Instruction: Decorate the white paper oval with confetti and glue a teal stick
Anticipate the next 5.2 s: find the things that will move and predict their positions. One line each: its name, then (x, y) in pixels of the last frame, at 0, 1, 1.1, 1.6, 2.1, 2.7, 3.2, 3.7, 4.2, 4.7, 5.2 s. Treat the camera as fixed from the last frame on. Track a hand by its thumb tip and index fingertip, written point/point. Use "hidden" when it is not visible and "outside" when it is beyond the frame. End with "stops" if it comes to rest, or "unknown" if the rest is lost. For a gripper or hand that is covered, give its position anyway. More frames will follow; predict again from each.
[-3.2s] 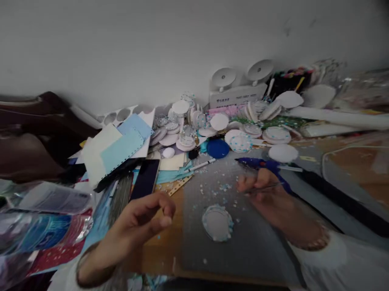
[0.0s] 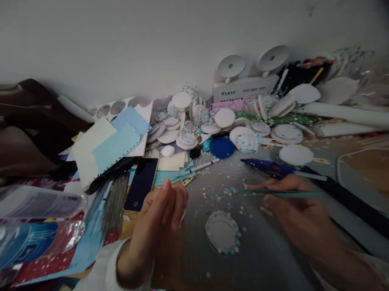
teal tweezers: (281, 193) (251, 196) (250, 197) (251, 195) (257, 201) (254, 199) (253, 194) (253, 194) (251, 192) (228, 191) (230, 194)
left hand: (174, 180)/(178, 222) (186, 177)/(182, 204) (184, 176)/(182, 204) (190, 177)/(193, 190) (215, 207)/(215, 196) (188, 185)/(187, 212) (183, 184)/(190, 213) (191, 189)/(200, 204) (181, 185)/(197, 187) (181, 185)/(194, 189) (184, 186)/(195, 190)
right hand: (263, 197)/(275, 194) (235, 196)/(238, 197) (234, 197)/(237, 198) (235, 194)/(236, 196) (240, 204)/(246, 203) (235, 199)/(240, 200) (238, 192)/(241, 195) (238, 192)/(241, 195) (233, 194)/(237, 193) (215, 191)/(218, 194) (218, 194)/(220, 196)

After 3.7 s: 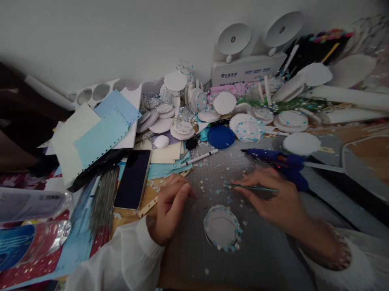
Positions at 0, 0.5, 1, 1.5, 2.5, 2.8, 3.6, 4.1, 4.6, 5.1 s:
teal tweezers: (255, 188) (254, 187) (227, 186) (229, 188) (242, 189) (245, 187) (279, 190) (252, 191) (242, 220) (197, 205)
left hand: (186, 186)/(197, 201) (175, 181)/(194, 182) (175, 181)/(190, 185) (179, 182)/(191, 186) (212, 200)/(210, 196) (209, 197)/(209, 198) (195, 185)/(198, 177) (200, 195)/(200, 197) (187, 184)/(190, 177) (199, 194)/(196, 213)
right hand: (238, 186)/(242, 189) (233, 188)/(237, 188) (213, 186)/(217, 189) (216, 189)/(219, 191) (228, 190)/(237, 192) (233, 192)/(242, 189) (254, 192)/(267, 193) (239, 191)/(248, 190) (251, 229)/(242, 234) (207, 227)/(199, 224)

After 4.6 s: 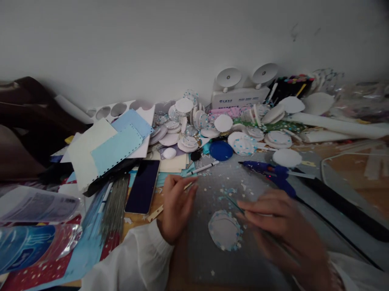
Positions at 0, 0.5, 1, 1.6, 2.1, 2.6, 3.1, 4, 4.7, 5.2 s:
teal tweezers: (243, 212) (205, 205) (199, 218) (202, 220) (205, 222) (206, 224) (207, 224) (206, 224) (207, 226) (222, 236)
blue hot glue gun: (269, 170) (269, 170) (269, 170) (268, 156) (263, 182) (264, 184) (266, 185) (265, 191) (279, 178) (283, 181)
left hand: (196, 188)/(199, 181) (207, 195)/(204, 213) (207, 191)/(202, 210) (213, 194)/(204, 213) (217, 198)/(208, 220) (219, 201)/(210, 223) (219, 202)/(211, 225) (218, 202)/(212, 224) (212, 197)/(214, 215) (220, 196)/(225, 217)
right hand: (250, 219)/(243, 220) (215, 221)/(208, 220) (280, 191)/(289, 180) (260, 178)/(271, 177) (257, 195)/(269, 200) (258, 193)/(269, 201) (261, 195)/(273, 203) (258, 197)/(267, 198) (284, 196)/(295, 193) (289, 214)/(299, 216)

